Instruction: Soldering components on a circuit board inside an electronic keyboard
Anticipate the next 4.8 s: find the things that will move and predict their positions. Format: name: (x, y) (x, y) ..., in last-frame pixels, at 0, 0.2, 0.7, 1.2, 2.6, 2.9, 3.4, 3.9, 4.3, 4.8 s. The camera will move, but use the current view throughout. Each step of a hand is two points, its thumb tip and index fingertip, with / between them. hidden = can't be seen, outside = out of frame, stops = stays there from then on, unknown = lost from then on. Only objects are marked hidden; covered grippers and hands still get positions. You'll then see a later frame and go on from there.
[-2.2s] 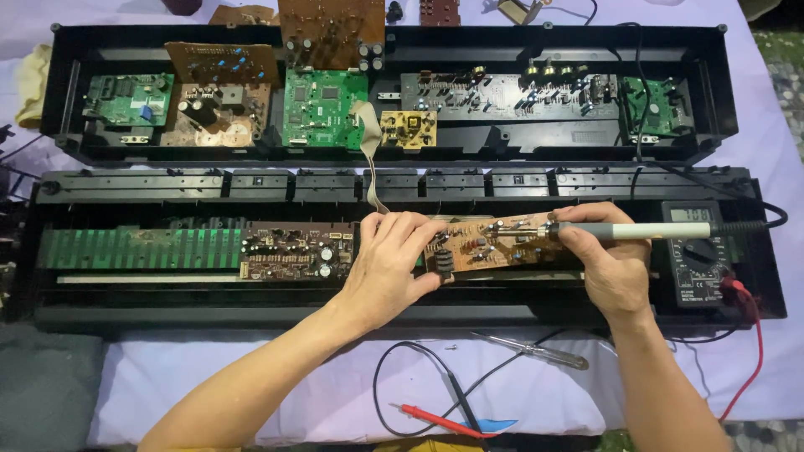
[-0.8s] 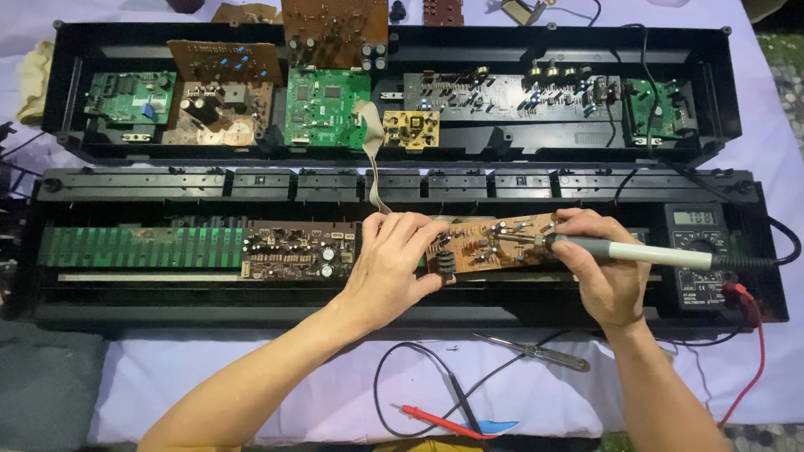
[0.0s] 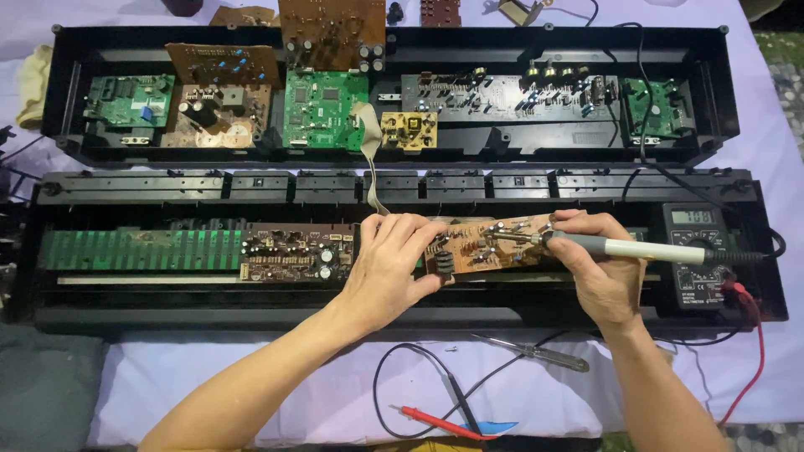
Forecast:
white and grey soldering iron: (608, 247) (606, 252) (600, 262) (605, 259) (609, 256) (609, 257) (610, 257) (602, 258) (593, 257) (585, 254)
right hand: (552, 238)/(559, 226) (545, 246)/(555, 231) (541, 248)/(550, 237) (548, 248)/(554, 237) (554, 241)/(561, 235) (553, 241)/(557, 235) (553, 241)/(561, 234) (545, 247)/(550, 237) (536, 252)/(545, 234) (528, 257)/(537, 235)

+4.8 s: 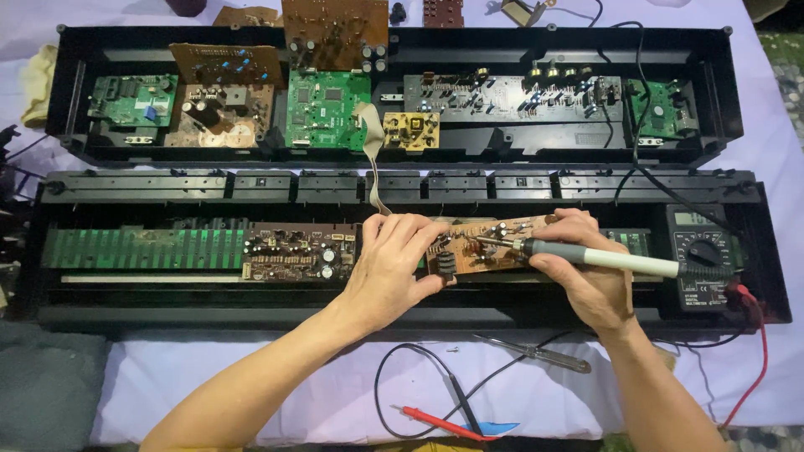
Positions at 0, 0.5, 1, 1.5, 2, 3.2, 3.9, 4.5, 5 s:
white and grey soldering iron: (587, 255) (585, 254) (587, 251) (586, 253) (588, 251) (592, 250) (591, 249) (596, 247) (607, 249)
right hand: (530, 257)/(539, 235) (527, 258)/(536, 234) (530, 253)/(539, 232) (530, 256)/(538, 232) (532, 250)/(541, 230) (535, 247)/(543, 229) (533, 249)/(542, 229) (540, 244)/(548, 228) (551, 240)/(555, 229)

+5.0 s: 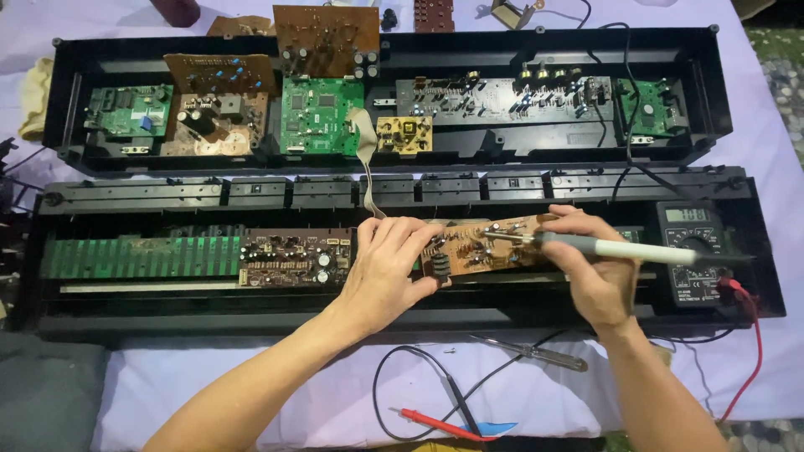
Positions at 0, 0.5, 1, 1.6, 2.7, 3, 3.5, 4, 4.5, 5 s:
white and grey soldering iron: (599, 247) (646, 220) (644, 220) (653, 218) (651, 220) (648, 217) (645, 218) (637, 206) (619, 169) (629, 186)
right hand: (544, 240)/(547, 229) (603, 205)/(594, 215) (601, 207)/(592, 217) (608, 201)/(604, 213) (606, 204)/(602, 216) (602, 203)/(602, 214) (599, 204)/(597, 213) (589, 199)/(589, 206) (561, 167)/(567, 188) (580, 175)/(574, 191)

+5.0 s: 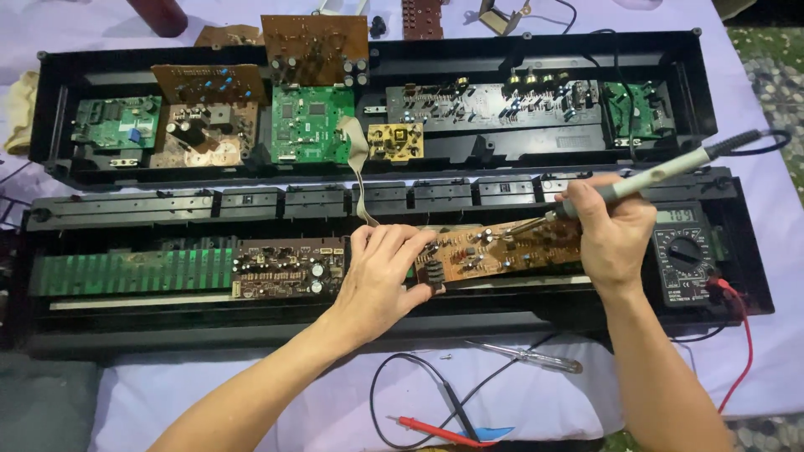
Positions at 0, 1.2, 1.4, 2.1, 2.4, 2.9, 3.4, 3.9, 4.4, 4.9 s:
white and grey soldering iron: (618, 190) (607, 211) (607, 207) (658, 181) (675, 183) (672, 182) (674, 179) (682, 179) (683, 181) (689, 186)
right hand: (570, 180)/(564, 195) (561, 194)/(562, 208) (557, 195)/(558, 207) (618, 169)/(609, 190) (635, 168)/(623, 188) (634, 167)/(625, 185) (632, 166)/(628, 184) (642, 164)/(634, 181) (647, 165)/(637, 186) (650, 169)/(635, 190)

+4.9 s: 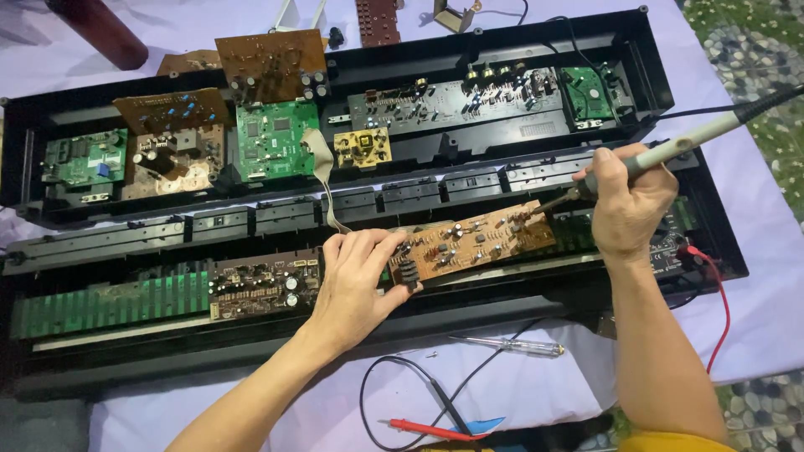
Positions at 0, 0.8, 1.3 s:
white and grey soldering iron: (642, 162) (637, 167) (621, 182)
right hand: (603, 150)/(593, 171) (596, 153)/(587, 176) (583, 172)/(573, 187)

